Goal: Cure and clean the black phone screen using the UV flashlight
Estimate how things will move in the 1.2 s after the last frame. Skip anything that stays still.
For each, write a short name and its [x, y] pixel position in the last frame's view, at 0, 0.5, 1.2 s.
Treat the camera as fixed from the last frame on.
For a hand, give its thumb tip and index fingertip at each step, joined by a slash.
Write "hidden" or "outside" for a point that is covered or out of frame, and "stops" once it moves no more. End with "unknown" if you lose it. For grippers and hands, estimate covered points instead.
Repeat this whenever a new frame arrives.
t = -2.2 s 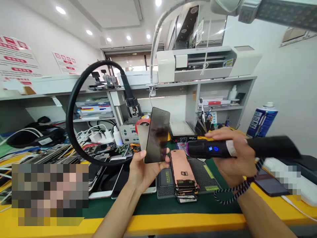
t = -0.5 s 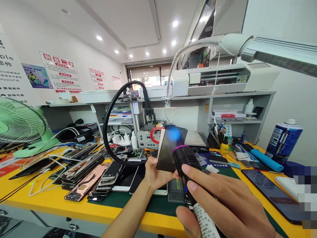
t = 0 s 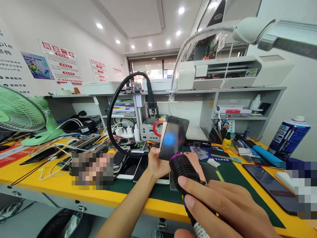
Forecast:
black UV flashlight: [194, 204] [182, 220] [181, 217]

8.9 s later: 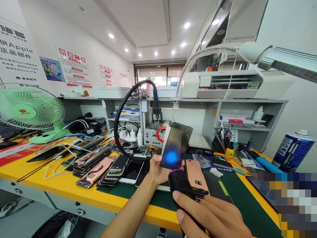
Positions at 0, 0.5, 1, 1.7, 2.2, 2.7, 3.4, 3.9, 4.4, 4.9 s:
black phone screen: hidden hidden [176, 147] [176, 148] [176, 148] [175, 146] [169, 145] stops
black UV flashlight: hidden hidden [192, 205] [204, 202] [212, 199] [216, 209] outside hidden hidden hidden

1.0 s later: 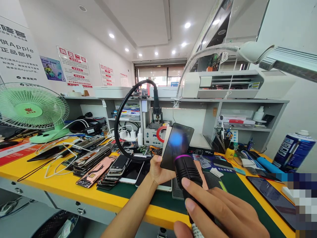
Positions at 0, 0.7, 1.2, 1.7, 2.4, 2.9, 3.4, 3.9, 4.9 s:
black phone screen: [177, 147] [177, 148] [177, 148] [176, 146] [169, 145] [169, 145] [168, 145] [169, 146] [171, 145]
black UV flashlight: [193, 205] [205, 202] [213, 200] [217, 209] outside hidden hidden hidden outside

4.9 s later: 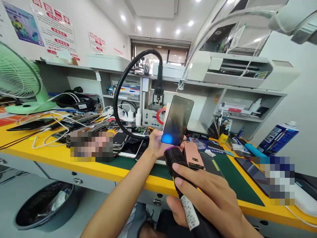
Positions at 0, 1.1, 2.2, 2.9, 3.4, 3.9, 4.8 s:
black UV flashlight: [185, 195] [191, 199] [196, 200] [202, 191] hidden hidden [202, 190]
right hand: [176, 194]/[176, 185] [184, 202]/[186, 193] [192, 205]/[191, 198] [199, 195]/[200, 192] unknown

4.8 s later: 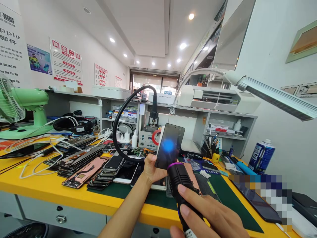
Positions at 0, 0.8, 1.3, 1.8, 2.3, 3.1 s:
black phone screen: [170, 147] [170, 148] [170, 148] [175, 146] [178, 152] [176, 151]
black UV flashlight: [185, 205] [190, 199] [190, 194] [241, 154] [219, 155] [220, 156]
left hand: [156, 157]/[175, 153] [157, 158]/[176, 155] [157, 158]/[176, 157] [167, 154]/[179, 151] [174, 157]/[184, 156] [184, 162]/[178, 156]
right hand: [185, 221]/[183, 205] [185, 202]/[185, 194] [183, 194]/[184, 188] [226, 141]/[226, 143] [210, 147]/[210, 150] [214, 149]/[213, 153]

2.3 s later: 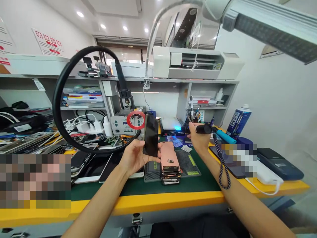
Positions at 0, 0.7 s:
left hand: [145, 142]/[160, 138] [158, 145]/[155, 138]

